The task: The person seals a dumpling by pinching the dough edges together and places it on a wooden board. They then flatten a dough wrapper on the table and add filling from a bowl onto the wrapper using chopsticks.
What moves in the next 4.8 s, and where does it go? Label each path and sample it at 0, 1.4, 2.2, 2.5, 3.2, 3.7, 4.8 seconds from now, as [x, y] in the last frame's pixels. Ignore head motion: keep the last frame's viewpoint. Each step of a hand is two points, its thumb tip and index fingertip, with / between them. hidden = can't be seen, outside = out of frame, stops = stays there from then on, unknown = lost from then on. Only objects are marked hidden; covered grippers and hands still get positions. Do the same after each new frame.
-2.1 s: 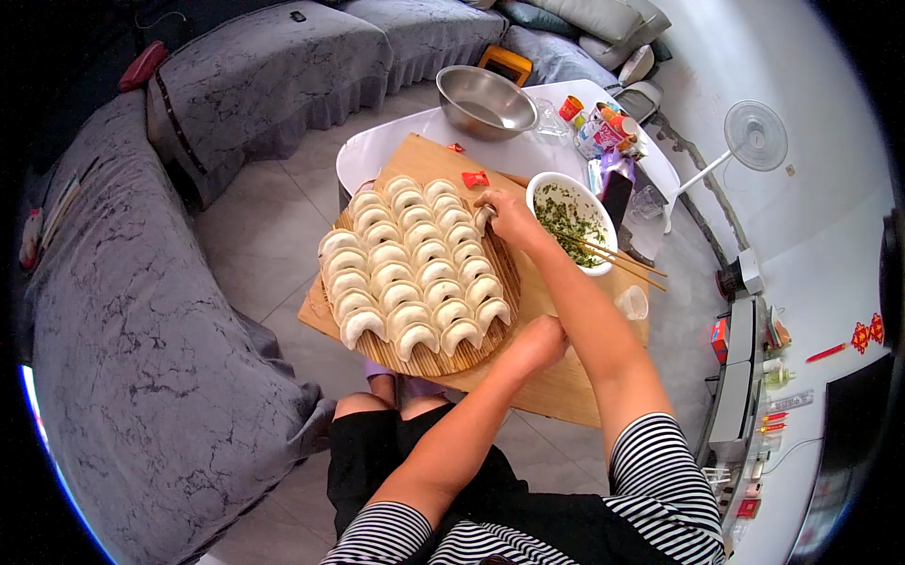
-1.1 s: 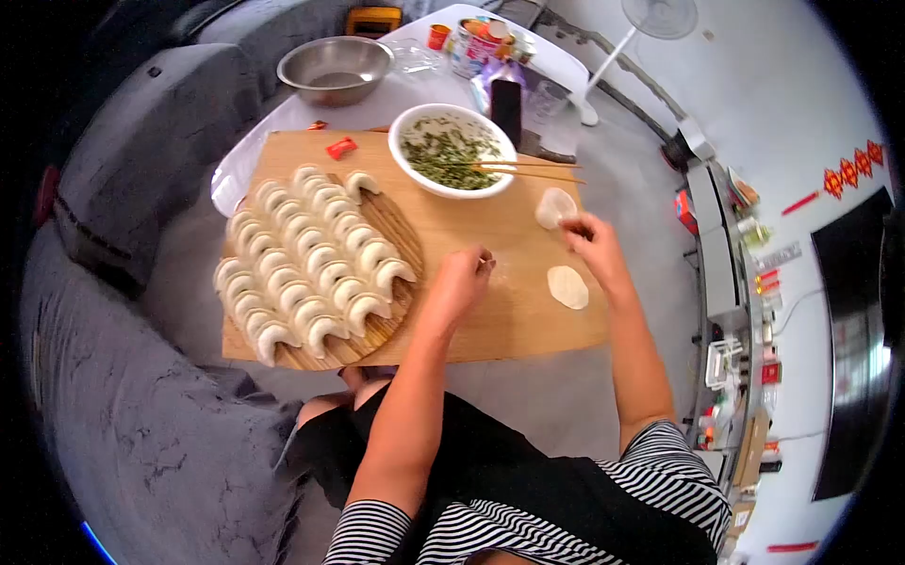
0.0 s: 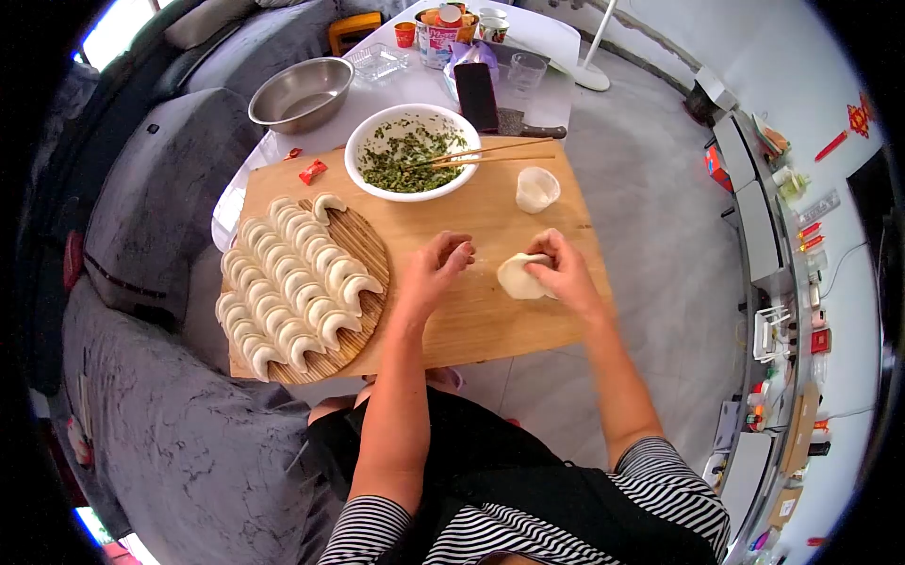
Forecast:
round dough wrapper: [523, 277] [480, 243] [486, 245] [463, 292] [481, 294] [472, 284] [462, 279]
round dough wrapper: hidden [558, 276] [558, 276] [558, 276] [558, 276] [558, 276] [523, 229]
small clear plastic cup: [537, 189] [537, 189] [537, 189] [537, 189] [488, 202] [469, 217] [469, 217]
left hand: [465, 248]/[467, 240] [420, 230]/[430, 227] [429, 232]/[437, 232] [432, 237]/[431, 234] [480, 282]/[469, 271] [476, 269]/[467, 268] [464, 258]/[458, 264]
right hand: [530, 266]/[533, 251] [461, 279]/[471, 233] [467, 278]/[477, 233] [462, 321]/[460, 273] [476, 222]/[500, 167] [538, 280]/[548, 237] [513, 265]/[506, 228]

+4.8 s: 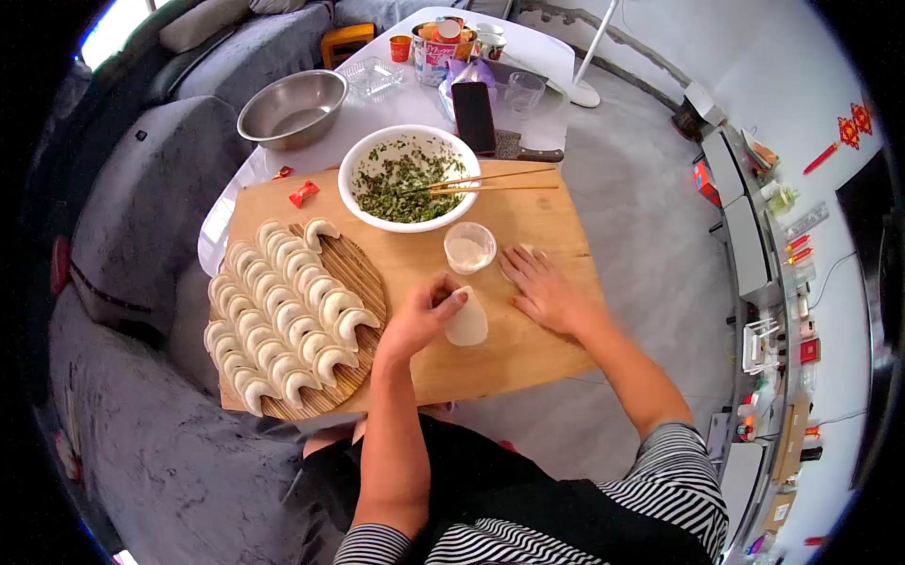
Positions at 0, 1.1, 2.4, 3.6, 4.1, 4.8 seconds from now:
round dough wrapper: [465, 316] [422, 276] [434, 274] [348, 244] [329, 266] [319, 275]
round dough wrapper: [526, 263] [534, 354] [515, 203] [475, 331] [414, 305] [417, 311]
left hand: [467, 295]/[460, 300] [391, 258]/[400, 258] [404, 254]/[415, 261] [317, 241]/[323, 229] [298, 267]/[303, 253] [288, 279]/[292, 260]
right hand: [513, 297]/[506, 259] [516, 385]/[522, 344] [496, 221]/[502, 191] [460, 373]/[459, 328] [406, 344]/[405, 299] [408, 345]/[380, 314]

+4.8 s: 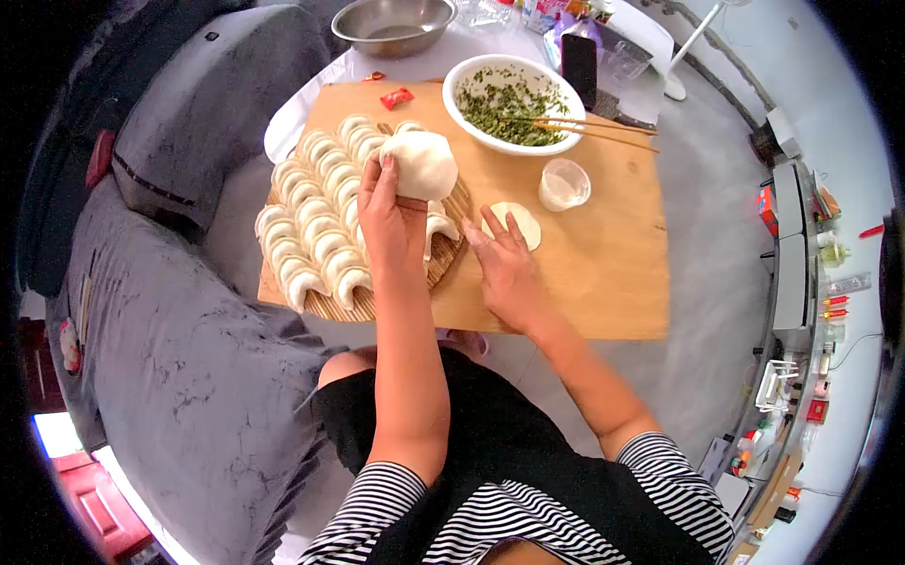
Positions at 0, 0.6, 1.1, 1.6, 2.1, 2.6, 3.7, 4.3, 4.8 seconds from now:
round dough wrapper: [420, 165] [421, 165] [439, 169] [462, 168] [483, 171] [490, 184] [441, 136] [444, 143] [437, 146]
round dough wrapper: [513, 227] [506, 235] [493, 205] [519, 192] [577, 198] [564, 227] [555, 231] stops
small clear plastic cup: [564, 185] [564, 185] [564, 185] [564, 185] [632, 198] [624, 189] stops
pair of wooden chopsticks: [590, 129] [590, 129] [590, 129] [590, 129] [590, 129] [590, 129] [584, 104] [549, 68] [537, 54]
left hand: [385, 161]/[392, 145] [384, 158]/[393, 144] [410, 156]/[416, 146] [434, 152]/[441, 146] [457, 152]/[465, 149] [473, 164]/[481, 159] [420, 131]/[428, 121] [421, 142]/[424, 129] [418, 146]/[419, 135]
right hand: [488, 263]/[469, 224] [501, 282]/[506, 230] [479, 253]/[490, 202] [488, 226]/[520, 185] [545, 219]/[578, 190] [549, 263]/[562, 224] [609, 87]/[601, 90] [539, 54]/[542, 60] [509, 57]/[523, 62]

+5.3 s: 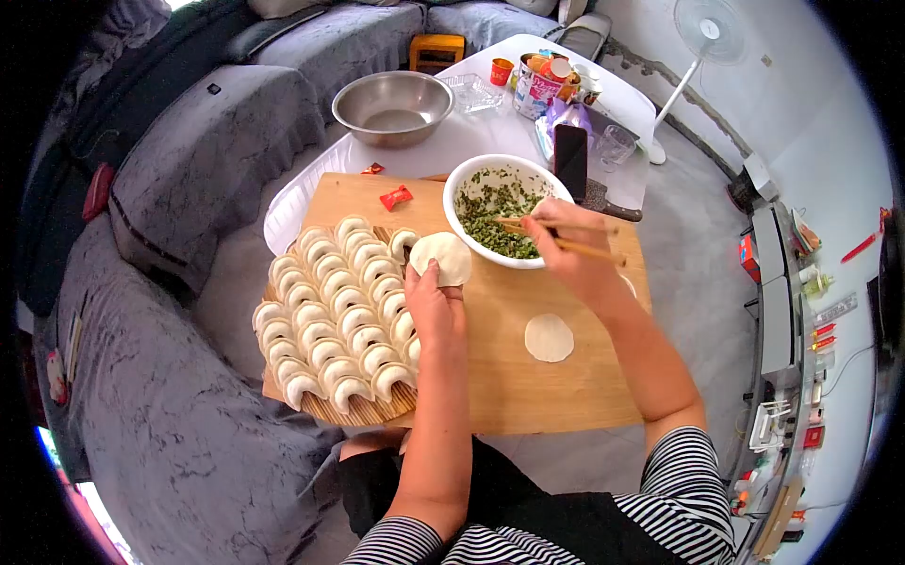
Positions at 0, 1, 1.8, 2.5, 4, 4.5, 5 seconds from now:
round dough wrapper: [440, 260] [443, 258] [444, 258] [443, 257] [447, 252] [449, 248] [453, 243]
pair of wooden chopsticks: [559, 236] [559, 226] [572, 212] [577, 202] [569, 225] [565, 216] [558, 214]
left hand: [431, 259]/[425, 242] [437, 258]/[432, 239] [438, 259]/[432, 242] [434, 256]/[429, 238] [440, 251]/[436, 235] [441, 248]/[436, 232] [444, 241]/[442, 224]
right hand: [528, 223]/[535, 224] [537, 217]/[541, 223] [557, 205]/[562, 216] [570, 184]/[574, 193] [555, 214]/[557, 220] [554, 204]/[555, 213] [563, 202]/[563, 211]

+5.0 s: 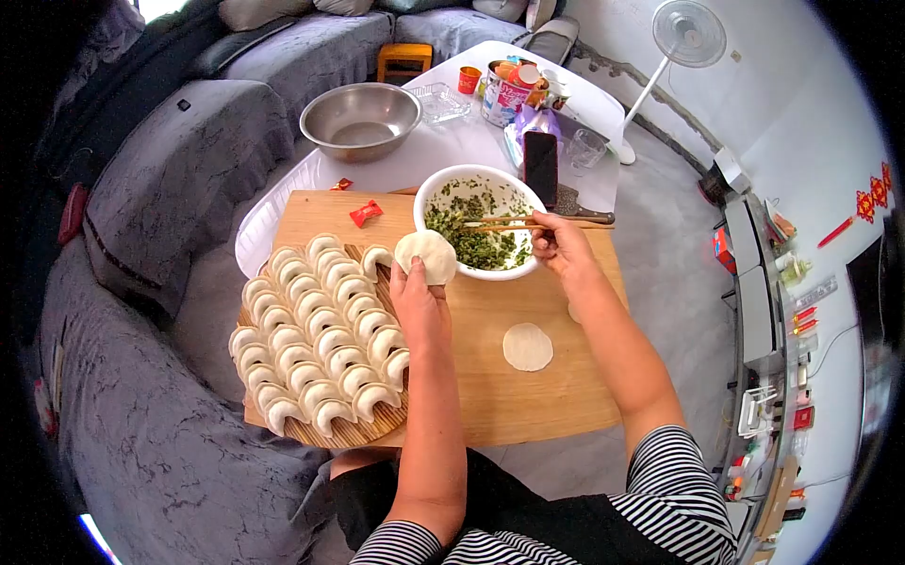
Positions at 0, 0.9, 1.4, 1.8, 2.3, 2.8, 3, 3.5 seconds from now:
round dough wrapper: [426, 258] [477, 240] [476, 241] [475, 242] [441, 243] [443, 242] [454, 240] [470, 241]
pair of wooden chopsticks: [530, 223] [561, 270] [573, 235] [574, 236] [583, 229] [556, 232] [569, 224] [578, 278]
portion of green vegetable filling: hidden [478, 232] [475, 237] [473, 239] [440, 239] [440, 239] [451, 237] [468, 237]
left hand: [416, 257]/[413, 240] [446, 226]/[463, 211] [437, 230]/[457, 211] [433, 230]/[457, 212] [399, 240]/[426, 221] [400, 238]/[424, 220] [413, 232]/[436, 215] [426, 231]/[451, 212]
right hand: [535, 210]/[535, 220] [554, 264]/[554, 264] [585, 220]/[583, 228] [587, 223]/[586, 229] [577, 218]/[581, 226] [563, 221]/[563, 229] [581, 217]/[578, 224] [561, 259]/[563, 261]

